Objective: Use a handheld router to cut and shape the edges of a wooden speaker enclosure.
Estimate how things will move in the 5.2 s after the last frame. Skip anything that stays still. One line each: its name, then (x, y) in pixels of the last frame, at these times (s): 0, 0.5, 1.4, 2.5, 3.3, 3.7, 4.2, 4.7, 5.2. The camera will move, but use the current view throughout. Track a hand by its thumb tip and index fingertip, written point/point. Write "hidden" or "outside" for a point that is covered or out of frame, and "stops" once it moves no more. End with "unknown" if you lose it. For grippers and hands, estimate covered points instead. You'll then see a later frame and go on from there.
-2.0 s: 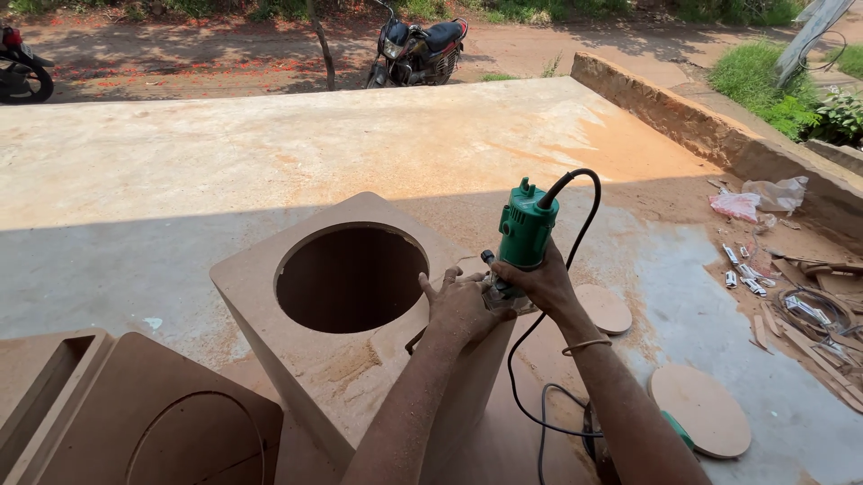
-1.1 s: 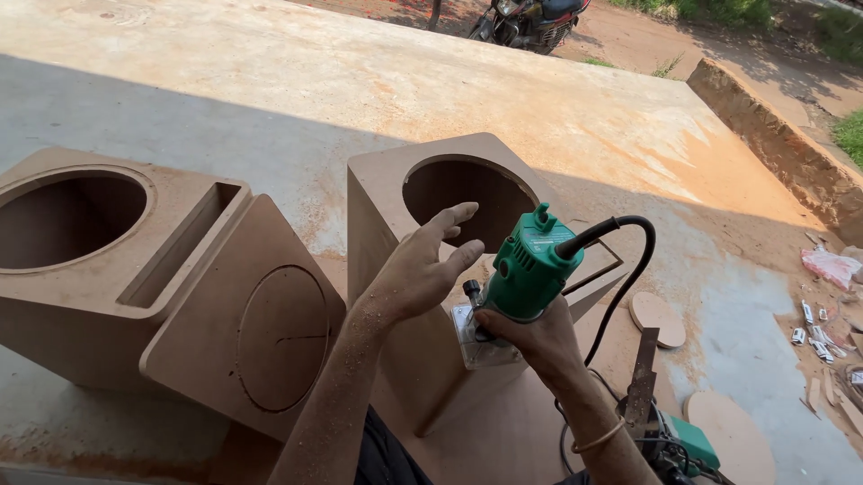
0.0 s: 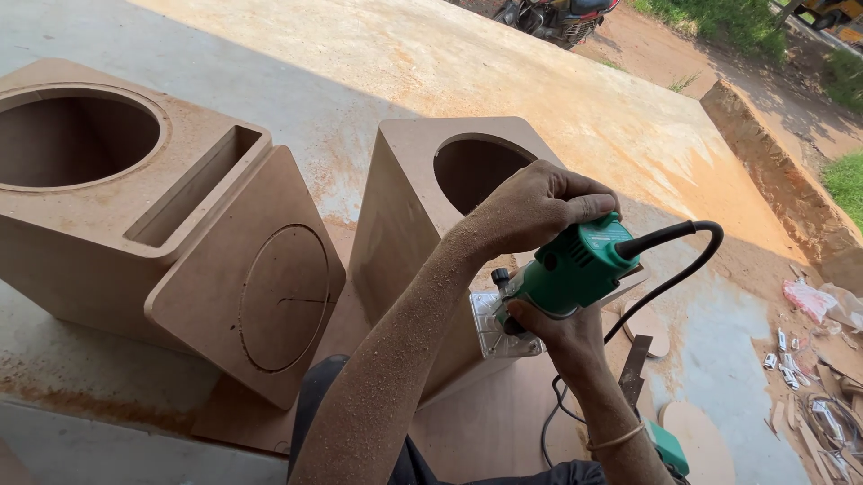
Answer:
green handheld router: (564, 276) (564, 269) (557, 267) (557, 262) (540, 255) (554, 257) (559, 263) (562, 258) (559, 253)
left hand: (607, 207)/(612, 203) (534, 215)/(526, 197) (484, 302)/(471, 317) (480, 298)/(469, 310) (481, 297)/(463, 298) (484, 297)/(487, 216) (477, 303)/(487, 225) (477, 298)/(487, 229) (475, 295)/(488, 229)
right hand: (512, 309)/(542, 266) (510, 307)/(530, 279) (502, 304)/(526, 278) (500, 299)/(527, 270) (500, 291)/(521, 261) (514, 293)/(534, 264) (508, 295)/(512, 293) (508, 294)/(524, 280) (504, 290)/(524, 272)

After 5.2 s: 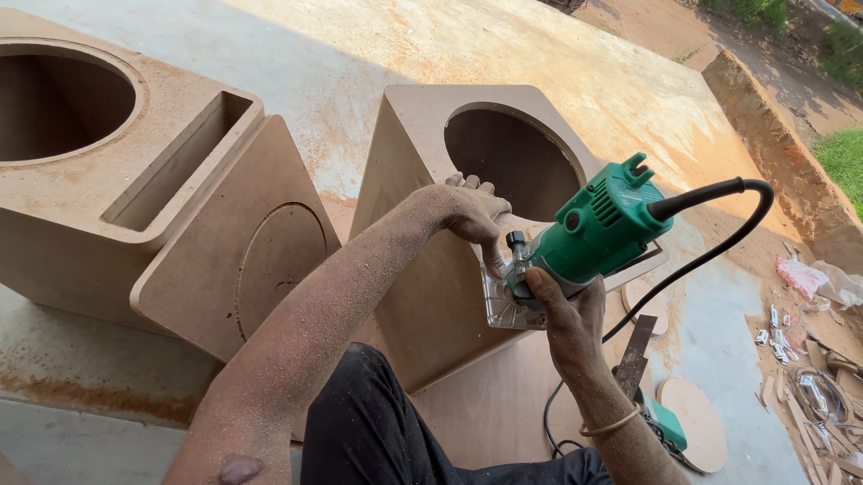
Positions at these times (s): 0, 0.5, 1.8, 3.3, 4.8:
green handheld router: (587, 237) (584, 233) (597, 251) (577, 217) (551, 220)
left hand: (494, 281)/(504, 209) (494, 278)/(503, 212) (490, 296)/(504, 201) (486, 264)/(505, 206) (477, 256)/(497, 199)
right hand: (532, 278)/(549, 258) (530, 274)/(547, 255) (538, 294)/(541, 284) (525, 258)/(538, 237) (542, 261)/(557, 238)

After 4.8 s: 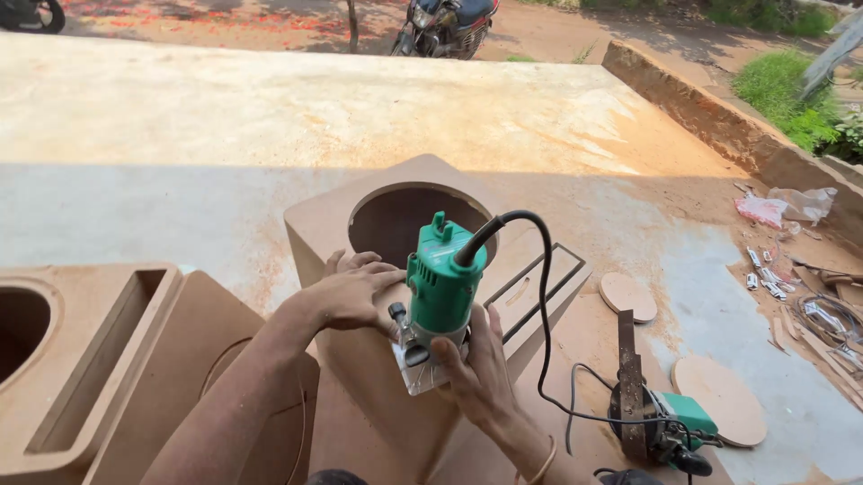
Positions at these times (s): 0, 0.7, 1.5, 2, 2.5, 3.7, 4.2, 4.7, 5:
green handheld router: (442, 294) (515, 293) (627, 270) (637, 262) (621, 254) (618, 245) (627, 251) (623, 250) (616, 247)
wooden speaker enclosure: (421, 290) (438, 291) (482, 312) (458, 299) stops
left hand: (397, 343)/(406, 275) (481, 338)/(442, 285) (567, 324)/(502, 301) (570, 311)/(519, 300) (563, 302)/(515, 300) (558, 303)/(510, 295) (568, 325)/(541, 274) (578, 360)/(537, 282) (581, 341)/(546, 279)
right hand: (442, 340)/(458, 306) (575, 284)/(580, 258) (612, 310)/(607, 272) (591, 284)/(617, 265) (574, 277)/(610, 260) (571, 273)/(593, 256) (576, 280)/(591, 269) (577, 284)/(590, 268) (574, 283)/(595, 248)

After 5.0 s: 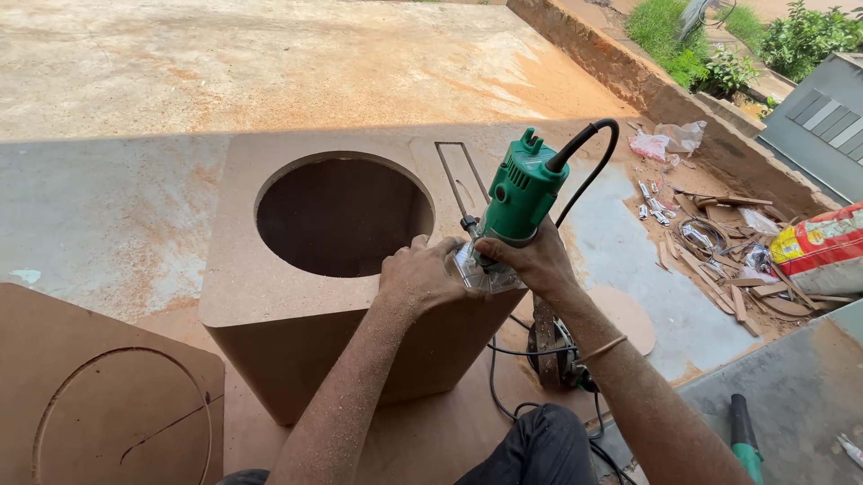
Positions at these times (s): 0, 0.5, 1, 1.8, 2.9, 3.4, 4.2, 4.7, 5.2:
green handheld router: (519, 202) (519, 200) (523, 197) (521, 190) (517, 183) (515, 177) (523, 220) (506, 189) (503, 182)
left hand: (494, 302)/(459, 242) (495, 293)/(462, 238) (498, 285)/(465, 236) (501, 284)/(462, 233) (495, 276)/(461, 224) (476, 265)/(458, 219) (496, 314)/(463, 255) (488, 272)/(455, 223) (488, 266)/(458, 233)
right hand: (479, 246)/(500, 206) (492, 245)/(501, 214) (497, 241)/(510, 206) (495, 233)/(508, 201) (491, 225)/(506, 191) (487, 220)/(503, 185) (494, 261)/(506, 229) (483, 225)/(496, 193) (474, 233)/(487, 197)

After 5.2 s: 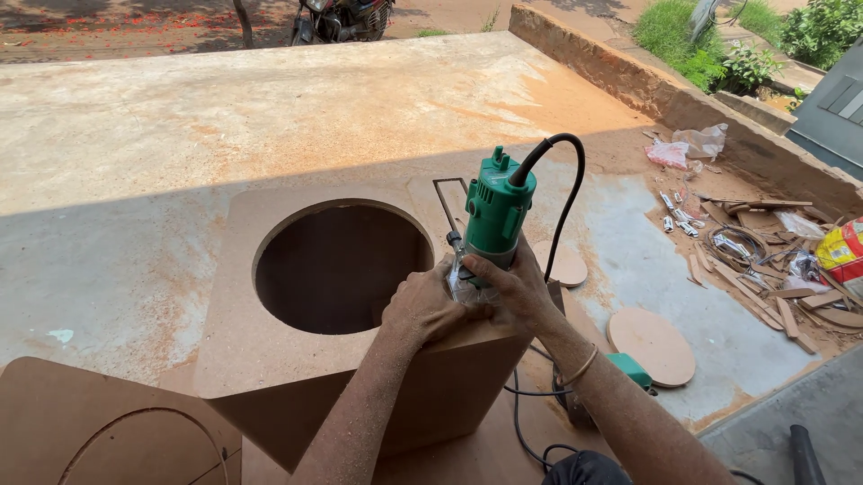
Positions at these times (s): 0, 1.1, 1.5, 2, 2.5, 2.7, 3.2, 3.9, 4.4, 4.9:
green handheld router: (495, 218) (489, 205) (500, 230) (508, 244) (489, 212) (488, 207) (486, 205) (487, 204) (486, 199) (478, 180)
left hand: (486, 308)/(456, 272) (468, 292)/(444, 247) (480, 320)/(449, 271) (497, 342)/(454, 284) (490, 296)/(445, 247) (488, 292)/(445, 246) (483, 284)/(445, 244) (479, 282)/(448, 245) (493, 282)/(445, 243) (485, 260)/(439, 224)
right hand: (468, 274)/(480, 235) (467, 249)/(481, 213) (476, 275)/(488, 238) (483, 291)/(494, 260) (466, 251)/(478, 221) (465, 249)/(477, 217) (462, 246)/(476, 209) (464, 244)/(476, 207) (465, 240)/(476, 208) (459, 216)/(468, 185)

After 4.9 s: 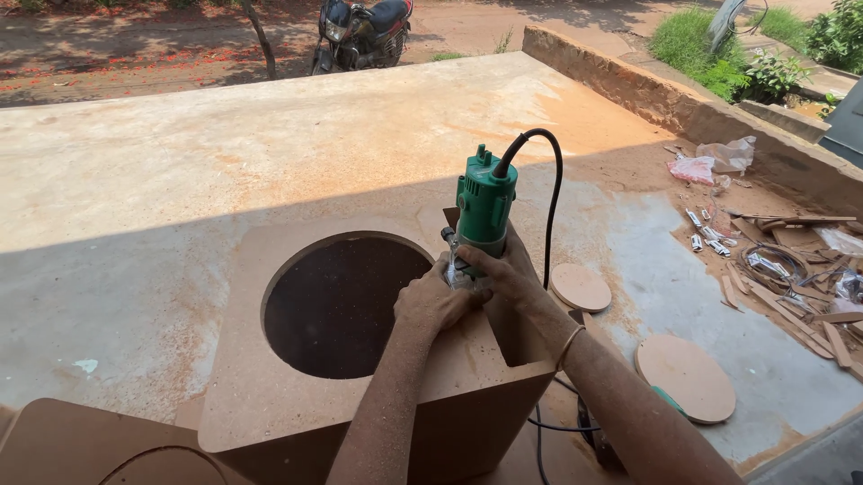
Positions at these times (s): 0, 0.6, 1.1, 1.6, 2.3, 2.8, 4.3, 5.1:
green handheld router: (483, 212) (457, 170) (439, 153) (452, 149) (475, 152) (471, 188) (476, 149) (502, 207)
left hand: (493, 297)/(445, 256) (450, 246)/(429, 214) (435, 220)/(415, 201) (457, 221)/(429, 201) (489, 226)/(453, 207) (495, 262)/(466, 222) (486, 227)/(452, 192) (509, 297)/(474, 243)
right hand: (462, 252)/(474, 217) (440, 202)/(450, 175) (427, 183)/(439, 162) (436, 183)/(448, 157) (459, 188)/(472, 158) (462, 225)/(476, 191) (456, 181)/(471, 157) (484, 247)/(499, 211)

